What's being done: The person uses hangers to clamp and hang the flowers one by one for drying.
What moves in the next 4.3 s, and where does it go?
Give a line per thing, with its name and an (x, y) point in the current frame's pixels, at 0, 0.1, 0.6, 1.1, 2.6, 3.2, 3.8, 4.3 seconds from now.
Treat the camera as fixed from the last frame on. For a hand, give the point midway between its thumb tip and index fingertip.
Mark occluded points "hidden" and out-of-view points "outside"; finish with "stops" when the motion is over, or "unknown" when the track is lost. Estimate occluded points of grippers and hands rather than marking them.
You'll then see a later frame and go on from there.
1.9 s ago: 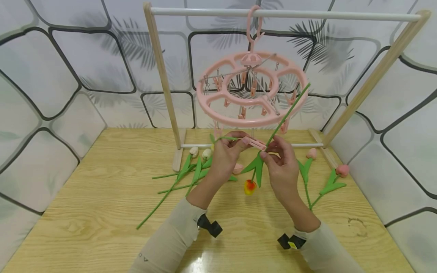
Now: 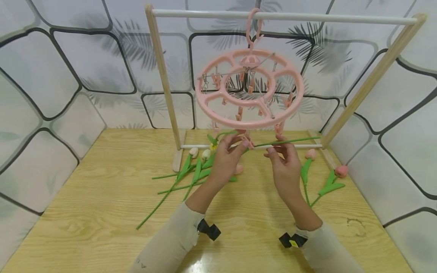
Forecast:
red and yellow tulip: (259, 146) (258, 146) (250, 143) stops
left hand: (247, 136) (244, 136) (237, 163) (215, 130) (235, 125) (227, 123) (220, 120) (220, 121)
right hand: (271, 142) (271, 143) (277, 151) (293, 165) (304, 180) (304, 187) (306, 184) (309, 181)

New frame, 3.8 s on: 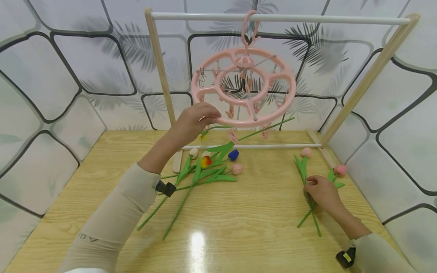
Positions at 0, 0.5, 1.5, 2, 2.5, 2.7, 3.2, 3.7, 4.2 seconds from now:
light pink tulip: (306, 188) (307, 186) (303, 185) (298, 186) (292, 183) (290, 183) (276, 184) (269, 186) (265, 187)
left hand: (219, 120) (219, 121) (218, 120) (215, 119) (209, 134) (223, 161) (262, 194) (270, 191) (266, 187)
right hand: (305, 183) (308, 179) (303, 176) (298, 174) (291, 176) (287, 176) (274, 176) (268, 177) (267, 178)

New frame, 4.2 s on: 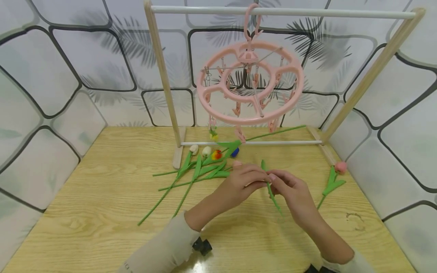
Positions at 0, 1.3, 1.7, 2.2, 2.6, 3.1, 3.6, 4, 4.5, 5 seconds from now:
light pink tulip: (269, 186) (242, 162) (239, 161) (241, 161) (242, 161) (253, 156) (272, 147) (274, 146) stops
left hand: (268, 184) (241, 151) (238, 148) (240, 148) (241, 149) (226, 133) (236, 117) (252, 122) (253, 121) (236, 119)
right hand: (268, 176) (245, 161) (241, 161) (241, 161) (242, 161) (253, 154) (270, 144) (272, 143) (272, 143) (275, 142)

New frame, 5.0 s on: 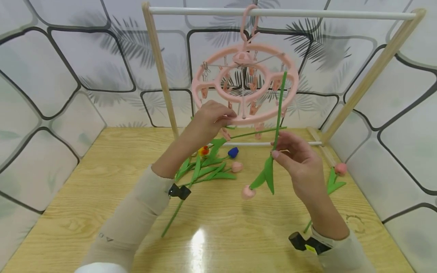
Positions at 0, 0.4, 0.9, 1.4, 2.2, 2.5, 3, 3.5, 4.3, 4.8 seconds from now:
pink round clip hanger: (245, 82) (244, 83) (248, 83) (251, 83) (252, 83) (252, 83) (255, 82) stops
light pink tulip: (275, 146) (279, 144) (282, 141) (282, 140) (285, 140) (284, 140) (283, 140) (282, 140) (280, 141) (278, 137)
left hand: (235, 121) (221, 117) (211, 115) (206, 109) (243, 161) (245, 142) (252, 132) (250, 128) (255, 135) (252, 134)
right hand: (274, 143) (278, 141) (282, 137) (281, 136) (284, 136) (282, 136) (281, 136) (281, 137) (278, 137) (277, 132)

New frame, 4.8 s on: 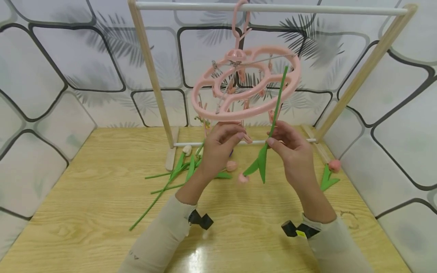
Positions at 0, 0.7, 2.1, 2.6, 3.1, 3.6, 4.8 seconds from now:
light pink tulip: (270, 136) (266, 134) (264, 137) (263, 138) (264, 137) (265, 138) (247, 143)
left hand: (244, 134) (244, 132) (245, 136) (246, 136) (246, 136) (246, 133) (256, 170)

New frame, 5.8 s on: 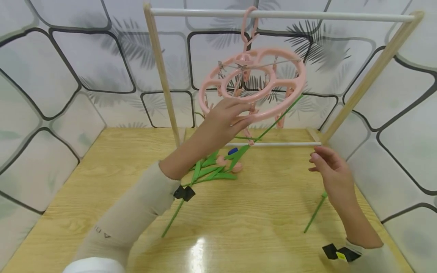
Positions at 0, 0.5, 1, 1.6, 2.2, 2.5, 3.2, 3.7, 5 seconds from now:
deep pink tulip: (325, 196) (325, 196) (325, 196) (325, 196) (323, 197) (321, 197) (313, 194) (308, 185) (286, 170)
left hand: (254, 115) (260, 117) (257, 118) (256, 118) (256, 119) (257, 119) (255, 119) (254, 119) (241, 119)
right hand: (312, 152) (337, 171) (330, 191) (323, 195) (320, 197) (318, 199) (309, 198) (304, 187) (285, 167)

